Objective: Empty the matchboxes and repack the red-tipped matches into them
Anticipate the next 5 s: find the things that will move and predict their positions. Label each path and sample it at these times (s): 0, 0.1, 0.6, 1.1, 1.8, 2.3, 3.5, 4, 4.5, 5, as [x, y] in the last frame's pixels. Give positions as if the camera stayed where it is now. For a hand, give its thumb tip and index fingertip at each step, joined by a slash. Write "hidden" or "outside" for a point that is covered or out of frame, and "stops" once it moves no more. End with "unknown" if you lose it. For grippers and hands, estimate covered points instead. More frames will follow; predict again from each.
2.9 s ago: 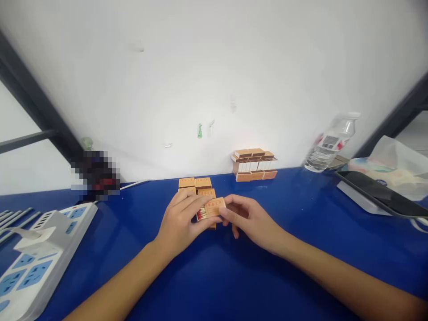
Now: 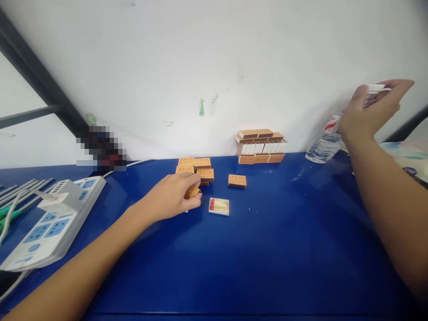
orange matchbox sleeve: [192, 192] [194, 191] [204, 196] [206, 196] [206, 193] [205, 193] [195, 188] [191, 195] [191, 209] [197, 200]
white matchbox tray: hidden hidden hidden hidden hidden hidden [181, 199] [182, 205] stops
left hand: [196, 195]/[192, 196] [197, 195]/[190, 197] [210, 200]/[200, 202] [214, 205]/[212, 194] [210, 205]/[211, 193] [203, 207]/[210, 192] [195, 178]/[213, 188] [196, 185]/[202, 201] [200, 191]/[193, 210] [198, 188]/[197, 210]

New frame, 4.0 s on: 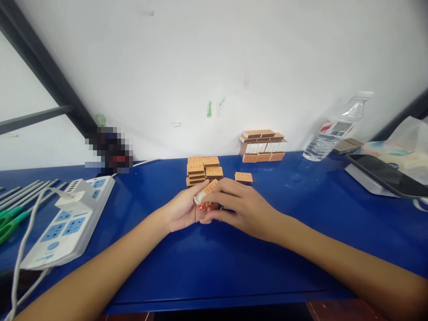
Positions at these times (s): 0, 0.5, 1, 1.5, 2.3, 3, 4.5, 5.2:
orange matchbox sleeve: [209, 189] [211, 202] [215, 194] [219, 198] [231, 183] [249, 169] [265, 164] [265, 164]
white matchbox tray: [200, 199] [203, 203] [203, 202] [205, 199] [214, 184] [212, 186] [214, 195] [216, 199]
left hand: [209, 181]/[217, 196] [214, 186]/[209, 204] [212, 184]/[213, 204] [213, 186]/[216, 196] [217, 194]/[211, 182] [214, 193]/[209, 181] [217, 199]/[211, 190] [218, 198]/[215, 188]
right hand: [209, 218]/[200, 209] [207, 208]/[202, 209] [216, 204]/[210, 186] [222, 213]/[216, 194] [232, 193]/[233, 180] [248, 178]/[246, 168] [232, 185]/[233, 182] [211, 187]/[220, 194]

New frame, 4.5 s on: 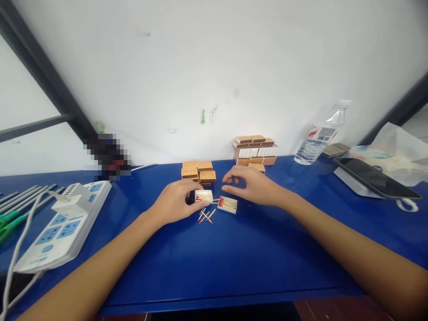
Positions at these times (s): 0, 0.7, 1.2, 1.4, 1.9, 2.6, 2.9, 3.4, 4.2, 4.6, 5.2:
white matchbox tray: [227, 205] [227, 205] [227, 205] [227, 205] [227, 205] [229, 202] [229, 191] [210, 188] [205, 183] [207, 184] [207, 190]
white matchbox tray: [204, 196] [206, 204] [210, 187] [209, 187] [210, 193] [181, 170] [156, 190] [155, 197] stops
left hand: [209, 202]/[204, 193] [210, 200]/[207, 190] [204, 195]/[202, 186] [204, 196]/[198, 188] [209, 201]/[208, 190] [180, 167]/[179, 165] [160, 183]/[162, 191] [176, 174]/[165, 179] [201, 185]/[198, 188] [202, 189]/[201, 188] [199, 194]/[201, 189]
right hand: [224, 188]/[225, 185] [204, 189]/[213, 197] [211, 188]/[212, 189] [211, 192]/[213, 189] [210, 192]/[214, 192] [229, 211]/[230, 197] [228, 199]/[231, 191] [209, 194]/[208, 186] [210, 189]/[209, 179] [214, 189]/[214, 188] [216, 192]/[212, 188]

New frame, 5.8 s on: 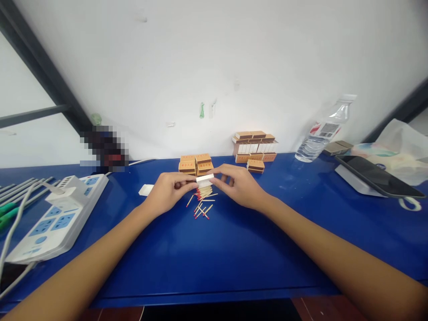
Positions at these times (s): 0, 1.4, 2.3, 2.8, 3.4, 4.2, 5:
white matchbox tray: [205, 178] [227, 177] stops
left hand: [198, 185]/[199, 181] [191, 200]/[179, 198] [183, 204]/[180, 208] [189, 207]/[187, 209] [194, 211]/[195, 213] [196, 210]/[198, 205] [199, 207]/[195, 208]
right hand: [211, 180]/[208, 177] [207, 183]/[208, 189] [208, 210]/[209, 210] [212, 212]/[212, 215] [201, 221]/[204, 217] [206, 214]/[215, 209] [213, 206]/[221, 206]

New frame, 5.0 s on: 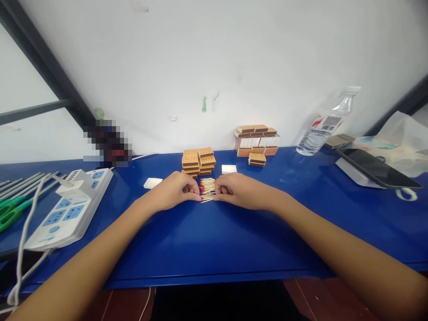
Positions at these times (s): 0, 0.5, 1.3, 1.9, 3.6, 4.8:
orange matchbox sleeve: hidden hidden hidden [205, 151] [245, 151] [252, 159]
stack of orange matchboxes: [207, 161] [207, 161] [207, 161] [207, 161] [244, 160] [258, 173]
left hand: [203, 199]/[199, 200] [202, 181]/[193, 184] [210, 193]/[207, 173] [213, 192]/[213, 175] [210, 193]/[211, 178] [213, 190]/[215, 174]
right hand: [216, 198]/[223, 198] [208, 196]/[213, 196] [225, 168]/[220, 163] [210, 159]/[205, 147] [242, 172]/[240, 157] [248, 168]/[254, 160]

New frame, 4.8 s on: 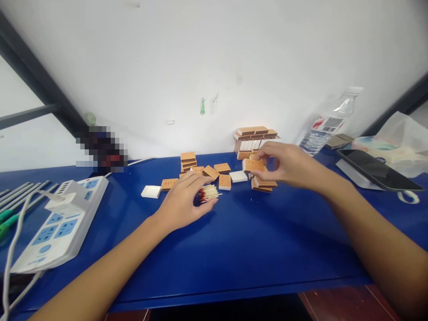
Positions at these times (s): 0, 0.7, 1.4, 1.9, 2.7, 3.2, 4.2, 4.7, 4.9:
orange matchbox sleeve: [255, 165] [215, 186] [241, 164] [261, 161] [260, 159] [260, 153] stops
white matchbox tray: [245, 165] [203, 191] [206, 189] [209, 193] [209, 194] [208, 192] [212, 198] [209, 186] [208, 182]
left hand: [216, 199]/[217, 182] [215, 194]/[214, 181] [211, 195]/[208, 180] [216, 200]/[213, 187] [215, 200]/[212, 188] [214, 200]/[212, 187] [218, 203]/[217, 189] [212, 195]/[211, 179] [208, 189]/[208, 179]
right hand: [251, 175]/[257, 165] [222, 178]/[223, 190] [247, 157]/[256, 167] [262, 159]/[275, 166] [255, 163]/[263, 161] [255, 152]/[274, 157] [222, 201]/[218, 194] [216, 182]/[215, 186] [215, 182]/[216, 182]

